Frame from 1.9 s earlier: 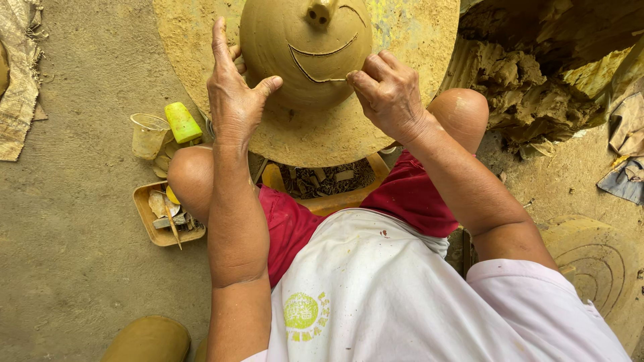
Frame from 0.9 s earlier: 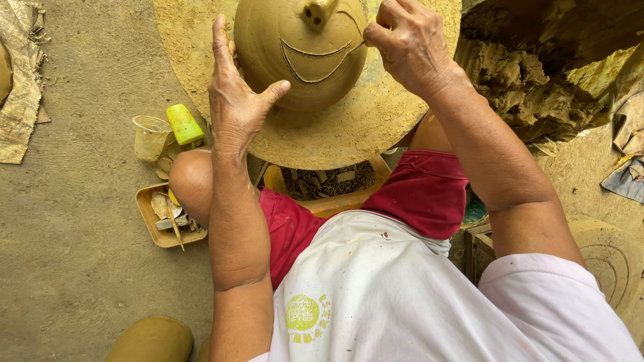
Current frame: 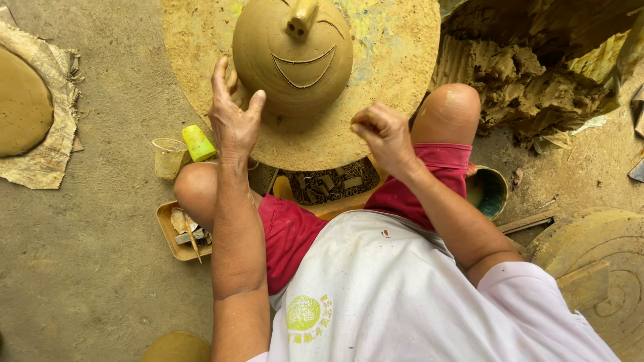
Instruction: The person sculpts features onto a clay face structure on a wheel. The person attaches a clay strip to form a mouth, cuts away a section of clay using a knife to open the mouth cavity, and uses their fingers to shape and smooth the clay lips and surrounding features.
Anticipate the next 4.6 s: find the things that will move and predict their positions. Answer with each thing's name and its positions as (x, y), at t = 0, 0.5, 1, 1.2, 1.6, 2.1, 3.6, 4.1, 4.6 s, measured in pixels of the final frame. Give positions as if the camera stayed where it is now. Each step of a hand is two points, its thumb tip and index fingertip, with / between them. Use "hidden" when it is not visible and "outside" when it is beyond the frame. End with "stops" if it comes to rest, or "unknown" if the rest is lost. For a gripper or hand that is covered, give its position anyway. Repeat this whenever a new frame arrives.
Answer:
round clay face sculpture: (293, 52) (291, 67) stops
clay-covered pottery wheel: (300, 62) (315, 78) stops
thin carving stick: (321, 136) (312, 193) (181, 244) (194, 210) hidden hidden hidden hidden hidden
small knife: hidden hidden (198, 171) (198, 171) (198, 171) (205, 179) hidden (127, 231) (361, 197)
left hand: (262, 91)/(218, 56) (304, 194)/(303, 189) (187, 245)/(185, 246) (200, 215)/(194, 214) (188, 180)/(183, 181) (213, 188)/(203, 188) (201, 183)/(203, 184) (140, 234)/(139, 234) (348, 219)/(347, 212)
right hand: (353, 124)/(356, 125) (322, 198)/(322, 185) (343, 161)/(340, 130) (335, 159)/(330, 124) (341, 158)/(340, 121) (346, 158)/(349, 118) (345, 162)/(350, 119) (333, 167)/(336, 139) (359, 182)/(334, 193)

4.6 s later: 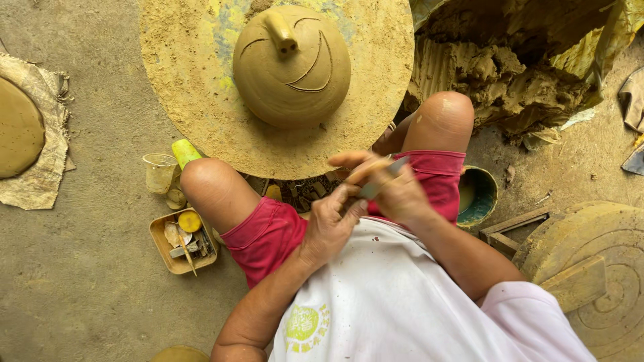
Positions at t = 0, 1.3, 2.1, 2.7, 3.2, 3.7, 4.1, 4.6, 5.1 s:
round clay face sculpture: (292, 66) (302, 50) (306, 50) (306, 50) (306, 51) (307, 51) (305, 50) (305, 52) (300, 52)
small knife: (376, 183) (366, 35) (362, 30) (364, 29) (359, 31) (359, 35) (358, 37) (358, 44) (354, 51)
left hand: (363, 204)/(362, 198) (319, 116)/(251, 82) (319, 118)/(251, 80) (319, 117)/(252, 77) (323, 120)/(253, 77) (329, 118)/(260, 73) (329, 116)/(259, 72) stops
right hand: (379, 168)/(354, 180) (372, 22)/(380, 33) (368, 18)/(375, 23) (367, 18)/(376, 25) (354, 24)/(376, 31) (350, 27)/(361, 32) (348, 36)/(357, 36) (355, 38)/(368, 48) (357, 46)/(366, 59)

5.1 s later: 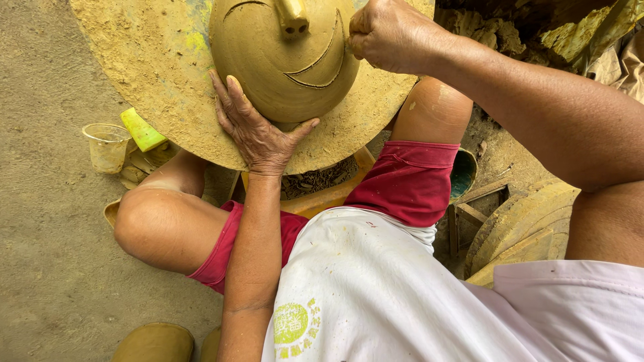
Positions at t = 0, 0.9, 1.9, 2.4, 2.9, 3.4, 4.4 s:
round clay face sculpture: (285, 48) (283, 44) (291, 40) (295, 39) (300, 36) (308, 33) (317, 23)
clay-covered pottery wheel: (252, 60) (247, 56) (245, 51) (246, 52) (246, 49) (248, 47) (248, 43)
small knife: (349, 42) (348, 44) (355, 41) (359, 43) (363, 40) (370, 35) (380, 27)
left hand: (320, 119)/(231, 80) (318, 116)/(231, 70) (326, 113)/(242, 60) (333, 107)/(249, 60) (343, 104)/(253, 65) (342, 104)/(258, 54) (366, 88)/(283, 68)
right hand: (354, 40)/(364, 55) (352, 39)/(363, 54) (359, 36)/(364, 50) (360, 39)/(368, 56) (364, 37)/(370, 53) (373, 32)/(372, 48) (382, 23)/(384, 39)

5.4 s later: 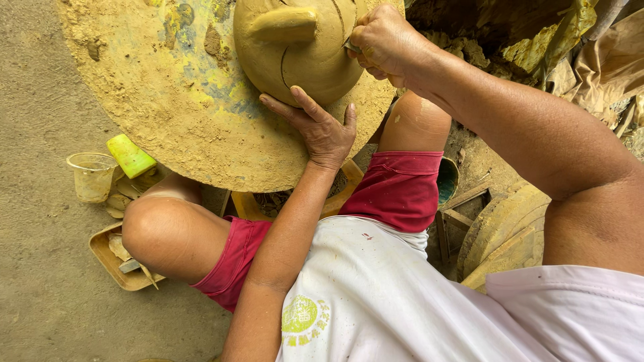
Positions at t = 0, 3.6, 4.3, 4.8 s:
round clay face sculpture: (300, 42) (321, 30) (324, 39) (324, 40)
clay-covered pottery wheel: (231, 68) (258, 44) (262, 55) (261, 60)
left hand: (352, 102)/(290, 88) (358, 111)/(296, 76) stops
right hand: (350, 42)/(357, 55) outside outside outside

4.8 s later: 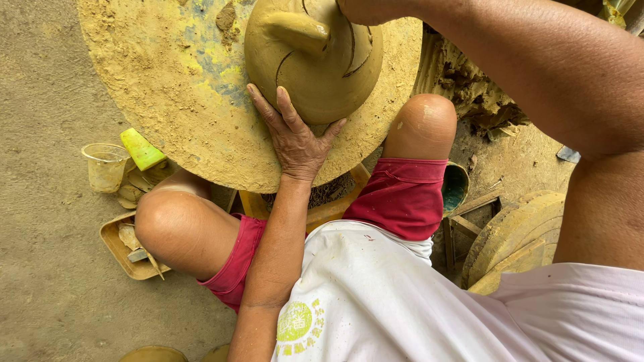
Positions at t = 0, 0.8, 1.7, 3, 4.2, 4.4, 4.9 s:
round clay face sculpture: (313, 52) (309, 53) (300, 52) (301, 38) (304, 43) (293, 45) (286, 55)
clay-covered pottery wheel: (250, 70) (243, 73) (228, 75) (221, 71) (237, 66) (236, 66) (246, 66)
small knife: hidden (343, 11) (346, 15) (351, 16) (402, 44) (384, 37) (356, 25)
left hand: (346, 119)/(280, 89) (345, 116)/(277, 90) (345, 109)/(277, 91) (363, 84)/(294, 88) (321, 111)/(268, 83) (283, 109)/(216, 86) (316, 110)/(227, 95)
right hand: outside/(362, 10) (359, 3)/(366, 13) (363, 25)/(378, 27) (360, 25)/(363, 35) (409, 37)/(403, 31) (399, 21)/(391, 20) (367, 15)/(365, 14)

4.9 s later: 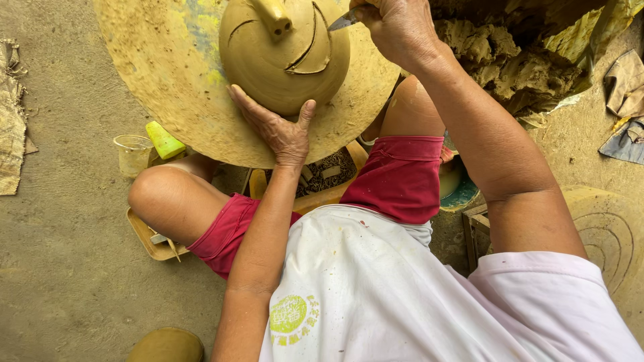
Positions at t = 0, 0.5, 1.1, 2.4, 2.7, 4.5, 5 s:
round clay face sculpture: (285, 48) (276, 52) stops
clay-covered pottery wheel: (249, 58) (253, 62) (258, 65) (258, 74) (258, 74) (258, 74) (264, 48)
small knife: (348, 19) (335, 25) (342, 53) (335, 139) (300, 184) hidden hidden
crescent-shaped clay piece: (313, 54) (303, 64) (310, 72) (118, 136) stops
left hand: (315, 100)/(234, 86) (294, 105)/(213, 71) (280, 114)/(206, 80) (36, 115)/(16, 121) (276, 201)/(263, 180) (211, 166)/(194, 160) (308, 173)/(266, 138)
right hand: (357, 9)/(356, 9) (344, 12)/(340, 16) (351, 45)/(359, 47) (342, 136)/(338, 132) (310, 180)/(307, 174) (457, 177)/(456, 169) (485, 155)/(488, 163)

